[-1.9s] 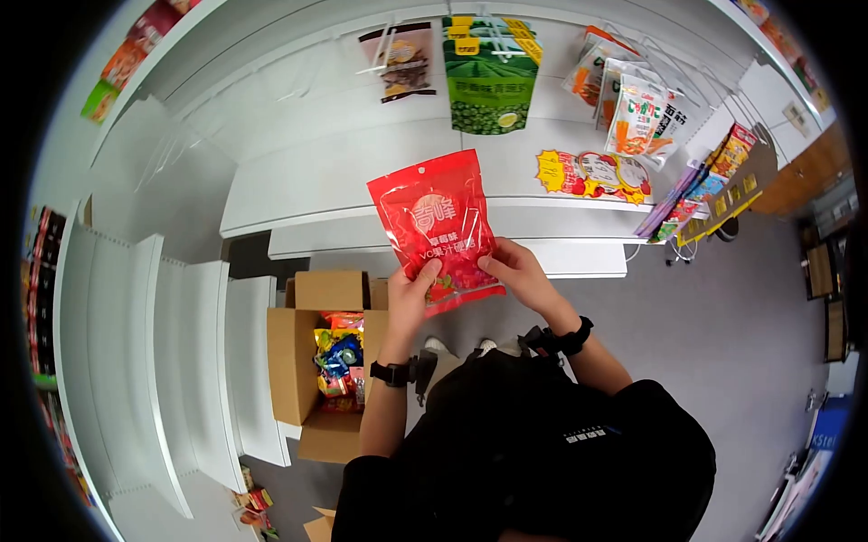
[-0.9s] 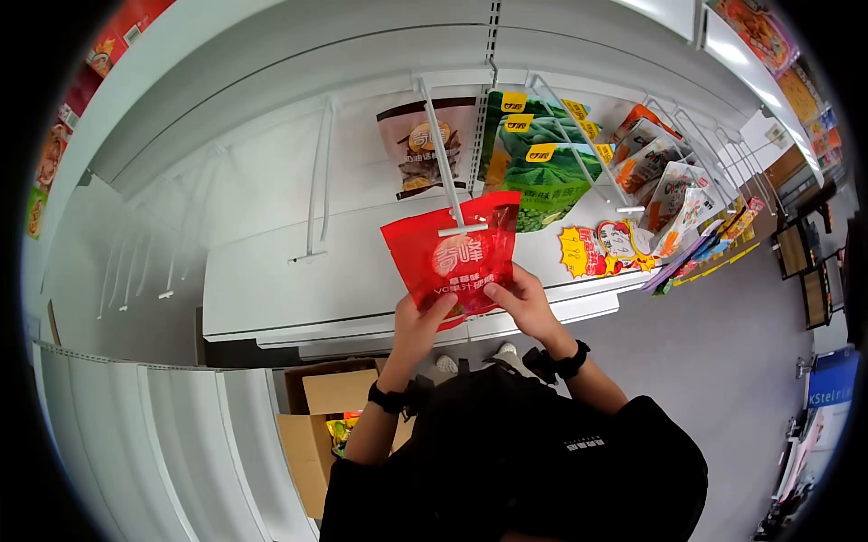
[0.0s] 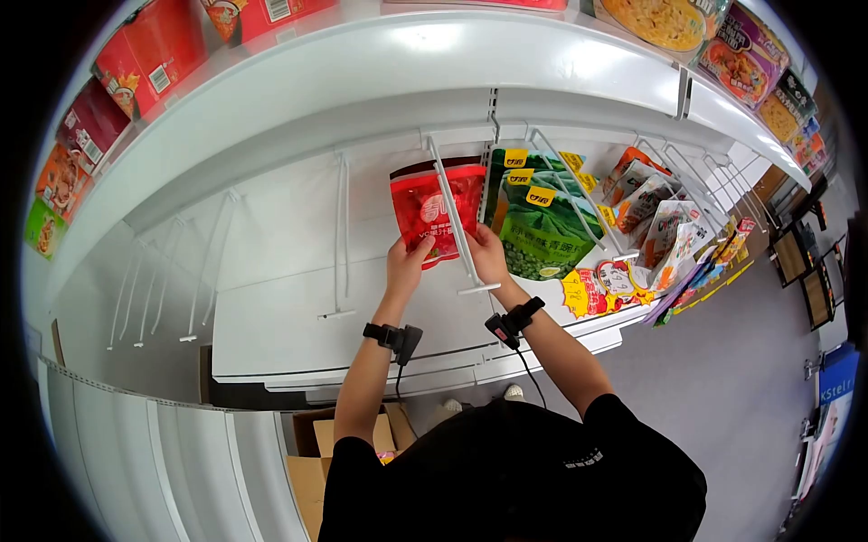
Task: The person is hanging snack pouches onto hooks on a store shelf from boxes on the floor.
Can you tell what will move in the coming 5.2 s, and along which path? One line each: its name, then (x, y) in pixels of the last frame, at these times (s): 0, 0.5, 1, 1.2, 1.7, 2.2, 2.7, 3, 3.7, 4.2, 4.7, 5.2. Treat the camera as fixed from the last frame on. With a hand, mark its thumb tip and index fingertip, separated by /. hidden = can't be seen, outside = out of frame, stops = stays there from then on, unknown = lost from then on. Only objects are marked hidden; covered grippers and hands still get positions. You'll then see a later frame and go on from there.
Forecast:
blue mint candy pouch: (369, 489) (369, 489) (369, 489) (369, 489) (369, 489) (369, 489) (369, 489) (369, 489) (371, 486) (369, 493) (355, 506) outside
left hand: (430, 236)/(429, 233) (423, 259)/(411, 251) (412, 383)/(403, 376) (425, 451)/(421, 444) outside outside outside outside outside outside outside outside
right hand: (460, 232)/(458, 229) (463, 270)/(476, 262) (495, 333)/(489, 328) (509, 374)/(502, 370) (471, 457)/(468, 457) (420, 508)/(422, 503) (387, 498)/(391, 494) (375, 478)/(377, 475) (374, 468)/(376, 468) (369, 481)/(371, 479) (359, 503)/(359, 498) outside

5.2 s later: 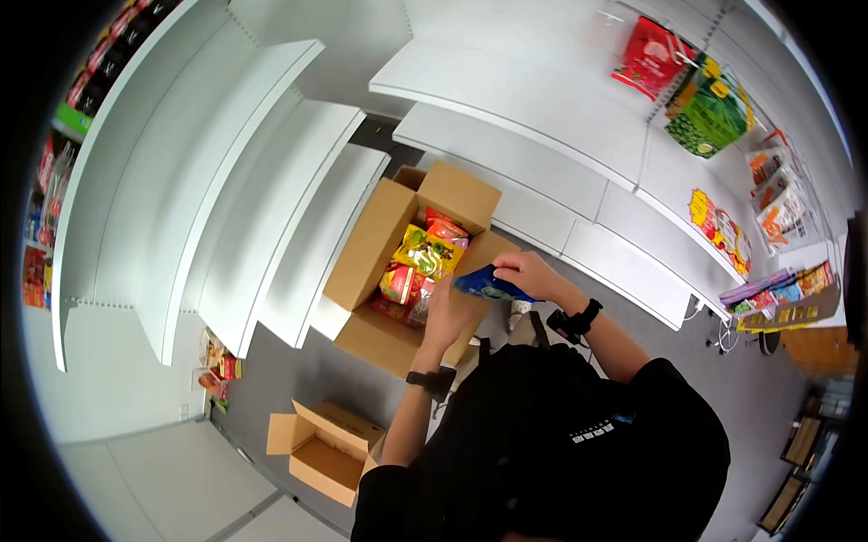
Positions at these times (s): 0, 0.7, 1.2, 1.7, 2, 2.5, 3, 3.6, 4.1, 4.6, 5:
blue mint candy pouch: (488, 285) (659, 244) (670, 136) (663, 89) (661, 88) (655, 75) (653, 64) stops
left hand: (474, 310)/(449, 275) (627, 249)/(619, 239) (647, 153)/(644, 146) (643, 104)/(638, 98) (640, 104)/(636, 97) (638, 85)/(632, 84) (640, 71)/(634, 64) (578, 140)/(568, 140) (466, 288)/(467, 292) (376, 354)/(383, 352) (357, 352)/(367, 350)
right hand: (498, 274)/(495, 270) (681, 223)/(678, 219) (697, 129)/(695, 127) (690, 76)/(690, 76) (689, 74)/(689, 73) (680, 58)/(681, 59) (676, 47)/(680, 50) (644, 124)/(654, 132) (592, 218)/(584, 223) (484, 271)/(481, 276) (446, 279)/(451, 281)

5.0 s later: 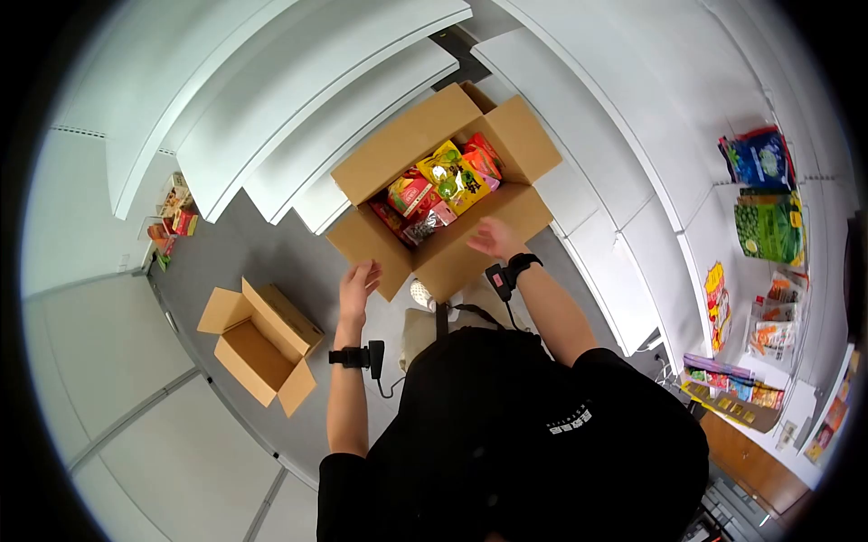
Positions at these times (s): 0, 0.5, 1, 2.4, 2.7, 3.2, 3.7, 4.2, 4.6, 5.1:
small clear packet with pink header: (430, 222) (430, 222) (428, 221) (600, 265) (669, 287) (726, 289) (759, 215) (760, 189) (764, 169) (763, 166)
left hand: (367, 262)/(375, 262) (379, 242)/(386, 248) (389, 264)/(392, 271) (556, 270)/(552, 251) (660, 299)/(665, 271) (718, 296)/(717, 289) (753, 207)/(747, 212) (763, 176)/(756, 182) (765, 156)/(760, 158) (729, 154)/(721, 150)
right hand: (482, 217)/(481, 220) (454, 195)/(453, 197) (440, 202)/(438, 208) (629, 281)/(617, 269) (713, 317)/(703, 302) (764, 319)/(762, 302) (791, 243)/(792, 226) (788, 211)/(788, 197) (789, 186)/(789, 178) (770, 204)/(769, 194)

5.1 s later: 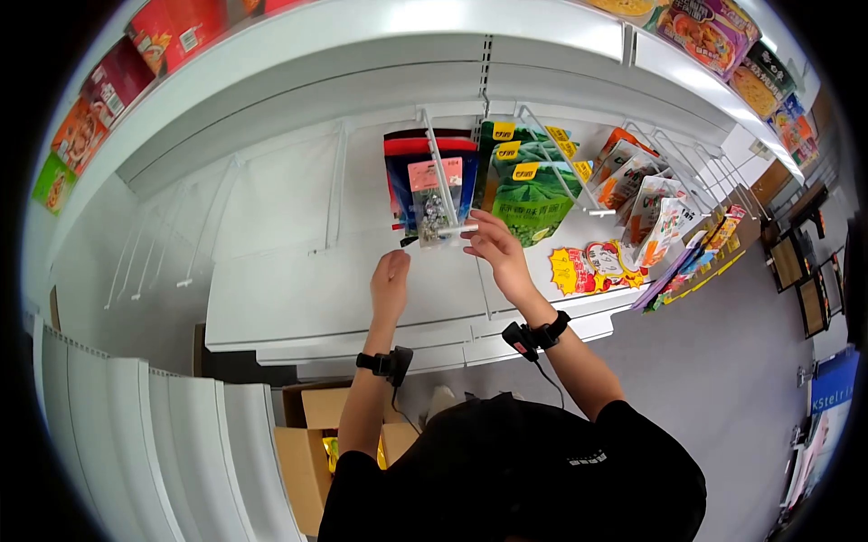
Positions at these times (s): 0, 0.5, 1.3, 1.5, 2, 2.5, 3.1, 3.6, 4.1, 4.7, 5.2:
yellow candy pouch: (334, 453) (334, 453) (334, 453) (334, 453) (334, 453) (334, 453) (345, 450) (342, 460) (367, 531) outside (603, 463)
left hand: (405, 256)/(401, 253) (392, 427)/(392, 420) outside outside outside outside outside outside outside (474, 529)/(455, 511) (553, 455)/(547, 440)
right hand: (477, 238)/(466, 224) (493, 356)/(476, 352) (406, 491)/(402, 491) (388, 502)/(388, 502) (362, 463)/(365, 461) (361, 437)/(364, 438) (360, 445)/(366, 448) (351, 455)/(355, 456) (386, 513)/(379, 504) (494, 515)/(488, 505) (591, 414)/(586, 387)

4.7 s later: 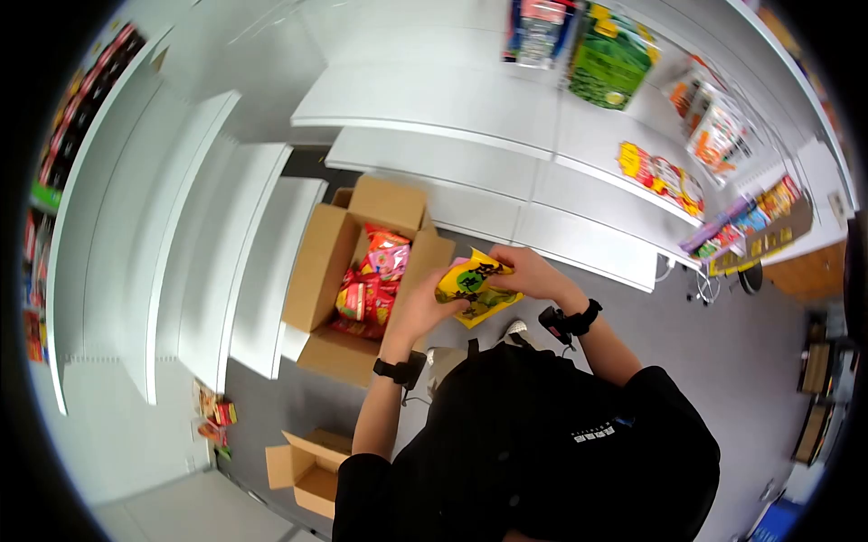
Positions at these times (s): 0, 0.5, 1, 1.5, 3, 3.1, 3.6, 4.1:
yellow candy pouch: (477, 286) (600, 228) (586, 173) (531, 85) (542, 44) stops
pink snack pouch: hidden (557, 193) (530, 150) (464, 101) (443, 107) (449, 107) (500, 110) (536, 43)
left hand: (463, 304)/(456, 271) (576, 247)/(574, 233) (576, 196)/(569, 183) (476, 110)/(485, 114) (438, 109)/(445, 114) (443, 108)/(451, 114) (489, 116)/(494, 121) (481, 116)/(488, 117)
right hand: (494, 282)/(493, 268) (623, 203)/(623, 181) (608, 180)/(603, 173) (556, 87)/(555, 83) (561, 62)/(563, 63) (564, 85)/(566, 87) (520, 86)/(514, 85) (557, 29)/(553, 28)

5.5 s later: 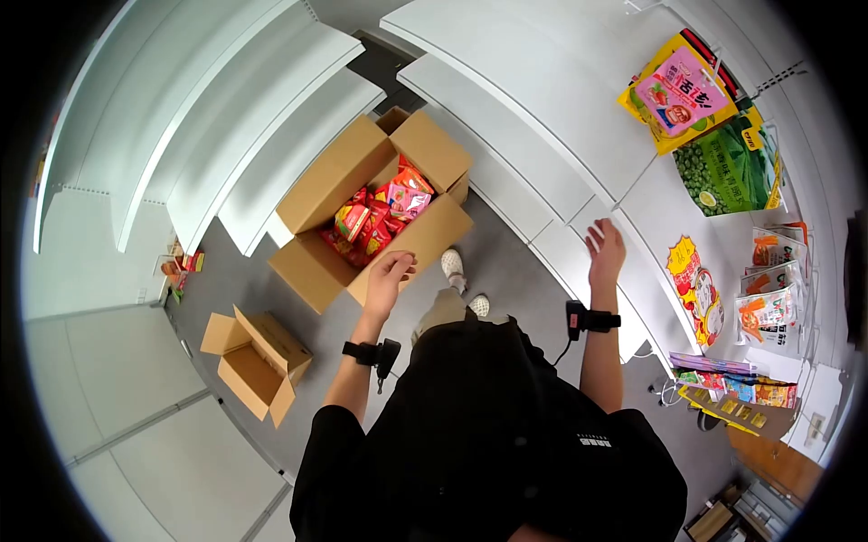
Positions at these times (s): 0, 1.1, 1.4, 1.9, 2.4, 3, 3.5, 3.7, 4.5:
pink snack pouch: (408, 201) (408, 201) (408, 201) (408, 210) (395, 185) (347, 214) (462, 298) (552, 332) (647, 257)
left hand: (406, 258)/(412, 257) (276, 258)/(284, 258) (276, 236)/(283, 237) (299, 235)/(305, 237) (293, 239)/(301, 240) (290, 254)/(293, 242) (428, 297)/(433, 287) (514, 321)/(517, 316) (609, 250)/(612, 250)
right hand: (608, 222)/(602, 221) (395, 183)/(395, 183) (397, 193)/(408, 193) (423, 204)/(425, 206) (392, 184)/(395, 186) (377, 197)/(377, 194) (495, 277)/(492, 272) (594, 327)/(590, 324) (686, 259)/(681, 254)

